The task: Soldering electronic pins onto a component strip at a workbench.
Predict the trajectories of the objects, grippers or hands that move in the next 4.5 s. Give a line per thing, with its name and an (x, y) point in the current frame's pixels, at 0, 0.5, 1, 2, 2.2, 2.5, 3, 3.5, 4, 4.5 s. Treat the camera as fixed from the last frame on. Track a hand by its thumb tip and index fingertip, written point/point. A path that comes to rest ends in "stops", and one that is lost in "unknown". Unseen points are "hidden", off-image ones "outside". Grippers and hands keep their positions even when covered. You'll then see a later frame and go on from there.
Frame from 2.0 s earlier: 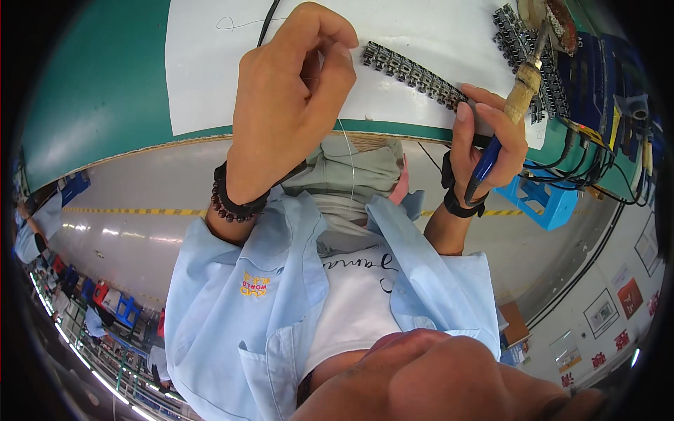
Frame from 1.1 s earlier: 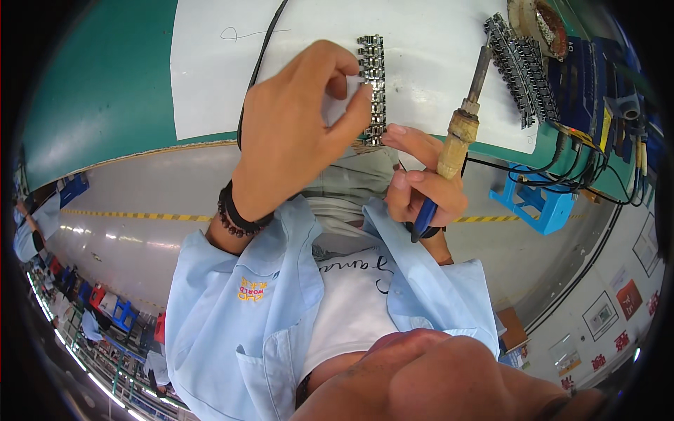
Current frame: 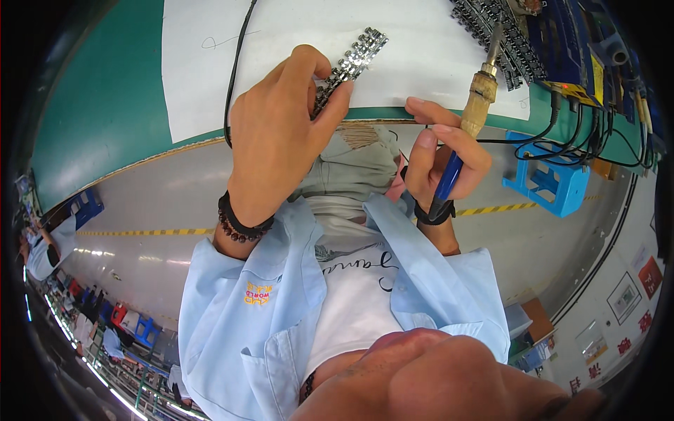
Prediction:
metal component strip with black pins: (345, 72) (364, 59) stops
soldering iron with blue handle: (479, 100) (469, 92) (420, 125) (468, 124) (483, 122) (460, 108) (528, 56) (497, 94) (485, 99) (488, 103)
thin silver solder wire: hidden hidden (351, 187) (364, 160) (364, 148) (387, 144) (342, 33) (348, 62) stops
left hand: (341, 90)/(319, 80) (368, 73)/(346, 69) (351, 105)/(335, 100) (336, 171)/(316, 171) (319, 156)/(303, 155) (374, 141)/(371, 139) (330, 43)/(319, 44) (343, 72)/(329, 75) stops
right hand: (424, 130)/(445, 125) (413, 122)/(432, 117) (361, 176)/(391, 174) (411, 171)/(430, 179) (425, 160)/(446, 171) (406, 157)/(426, 157) (515, 138)/(523, 80) (546, 141)/(527, 100) (542, 130)/(520, 107) (545, 123)/(521, 107)

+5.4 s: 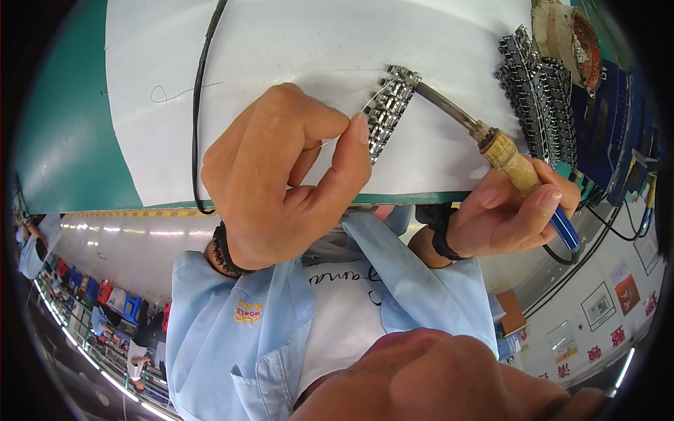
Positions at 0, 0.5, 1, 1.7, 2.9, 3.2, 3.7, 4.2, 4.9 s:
soldering iron with blue handle: (505, 157) (502, 151) (500, 149) (498, 147) (496, 140) (494, 138) (512, 145) (531, 121) (522, 179)
thin silver solder wire: (363, 108) (362, 107) (362, 107) (364, 104) (367, 94) (370, 91) (306, 117) (256, 146) (330, 101)
left hand: (351, 118)/(336, 133) (352, 114)/(337, 129) (354, 116)/(339, 131) (355, 112)/(341, 126) (355, 103)/(343, 118) (357, 101)/(346, 110) (339, 98)/(321, 100) (315, 96)/(298, 103) (310, 107)/(292, 124)
right hand: (562, 198)/(536, 167) (559, 194)/(540, 159) (556, 195)/(538, 158) (551, 193)/(538, 155) (552, 184)/(531, 148) (548, 180)/(536, 147) (556, 186)/(542, 152) (560, 185)/(554, 130) (539, 246)/(550, 201)

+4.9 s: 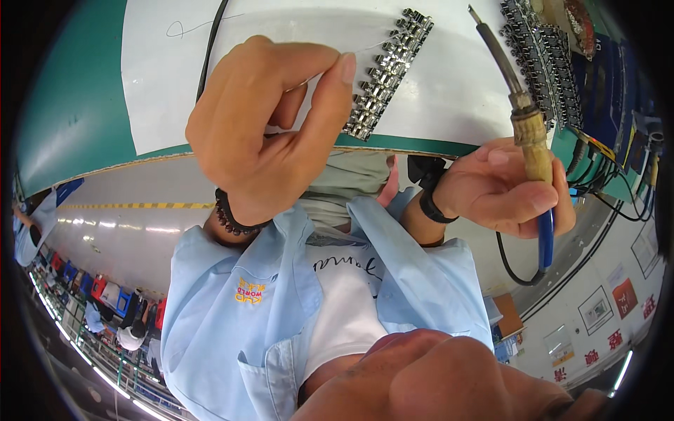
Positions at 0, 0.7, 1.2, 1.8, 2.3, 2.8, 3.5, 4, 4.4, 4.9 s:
soldering iron with blue handle: (531, 137) (500, 133) (492, 125) (509, 133) (506, 121) (503, 117) (510, 143) (493, 128) (491, 123) (497, 134)
thin silver solder wire: (357, 52) (364, 60) (370, 66) (370, 70) (372, 69) (374, 64) (365, 70) (370, 58) (376, 58) (365, 61)
left hand: (336, 58)/(320, 68) (351, 68)/(336, 78) (353, 76)/(341, 82) (351, 79)/(339, 85) (352, 79)/(344, 84) (352, 74)/(349, 80) (350, 70)/(337, 80) (353, 66)/(343, 73) (357, 64)/(348, 71) (350, 68)/(340, 76)
right hand: (554, 198)/(558, 160) (519, 186)/(542, 153) (523, 186)/(541, 145) (529, 183)/(538, 147) (549, 169)/(541, 130) (546, 166)/(538, 128) (545, 182)/(550, 152) (533, 181)/(540, 143) (536, 179)/(537, 140) (530, 182)/(541, 145)

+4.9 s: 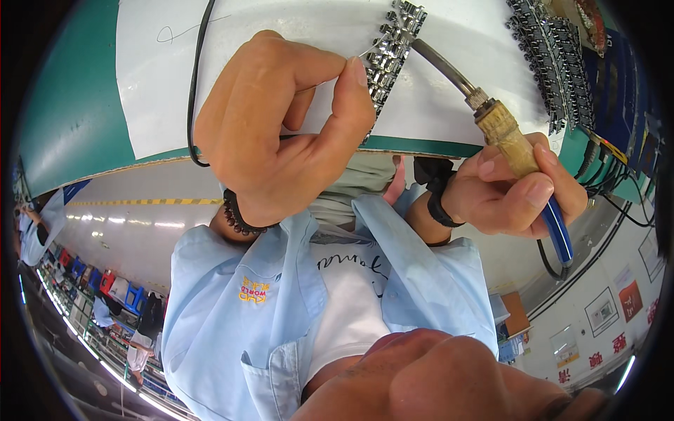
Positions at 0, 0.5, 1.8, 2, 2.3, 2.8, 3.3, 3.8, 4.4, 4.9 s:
soldering iron with blue handle: (502, 131) (500, 122) (502, 114) (509, 115) (511, 116) (516, 110) (527, 110) (534, 112) (516, 103) (517, 107)
thin silver solder wire: (361, 55) hidden hidden hidden hidden hidden (337, 29) (323, 34) hidden hidden
right hand: (537, 183)/(549, 143) (545, 174)/(550, 139) (534, 184)/(552, 165) (540, 186)/(556, 166) (538, 177)/(552, 154) (547, 167)/(556, 142) (556, 169)/(559, 128) (564, 172)/(564, 132) (544, 163)/(539, 125) (545, 155)/(538, 116)

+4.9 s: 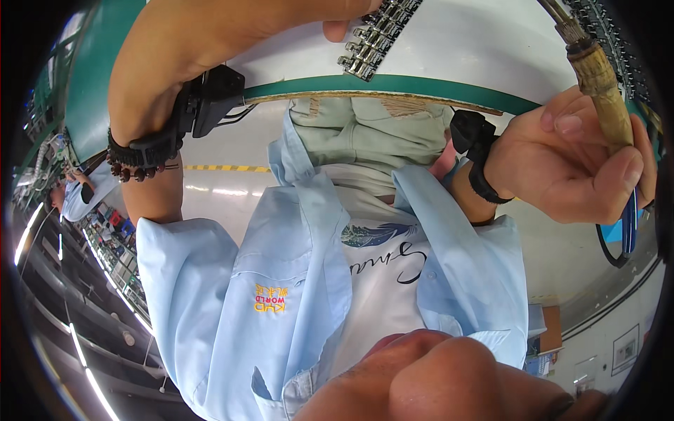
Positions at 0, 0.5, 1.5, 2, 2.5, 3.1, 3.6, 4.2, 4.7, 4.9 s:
soldering iron with blue handle: (597, 78) (593, 64) (598, 63) (593, 55) (596, 61) (590, 46) (595, 54) (594, 93) (587, 92) (585, 91)
thin silver solder wire: hidden hidden hidden hidden hidden hidden hidden outside (342, 3) (320, 37)
left hand: (380, 4)/(366, 12) (380, 2)/(364, 12) (369, 17)/(358, 26) (360, 35)/(339, 50) (367, 40)/(344, 55) (360, 33)/(333, 47) outside (309, 1)/(290, 17) (328, 21)/(302, 19) (341, 28)/(317, 23)
right hand: (633, 156)/(623, 96) (633, 150)/(619, 90) (639, 163)/(621, 97) (641, 145)/(617, 86) (638, 170)/(620, 102) (633, 124)/(621, 77) (641, 138)/(635, 96) (640, 174)/(639, 131) (640, 170)/(634, 124) (640, 164)/(633, 121)

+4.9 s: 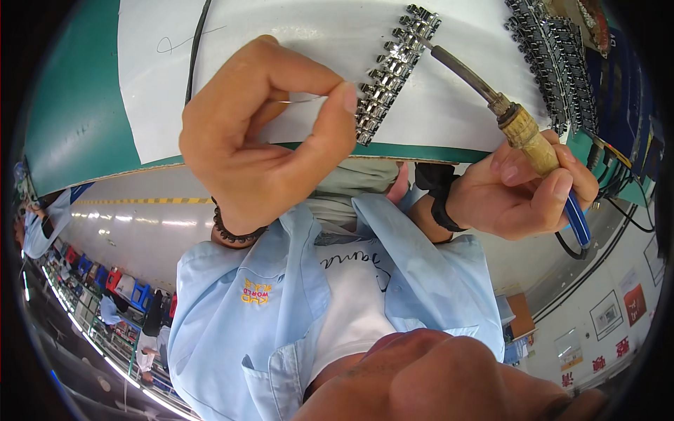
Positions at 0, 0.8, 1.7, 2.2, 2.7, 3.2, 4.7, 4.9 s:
soldering iron with blue handle: (522, 132) (518, 122) (510, 113) (509, 134) (506, 130) (494, 125) (515, 138) (508, 146)
thin silver solder wire: (314, 99) (358, 77) (362, 69) (321, 87) (360, 69) stops
left hand: (331, 91)/(314, 87) (341, 87)/(328, 86) (347, 78)/(335, 75) (345, 79)/(330, 78) (344, 77)/(332, 74) (348, 75)/(340, 74) (353, 73)/(339, 79) (350, 74)/(339, 80)
right hand: (568, 181)/(564, 149) (569, 169)/(556, 141) (561, 165)/(553, 133) (547, 184)/(551, 155) (552, 183)/(551, 154) (541, 181)/(547, 150) (557, 197)/(560, 167) (553, 202)/(557, 173)

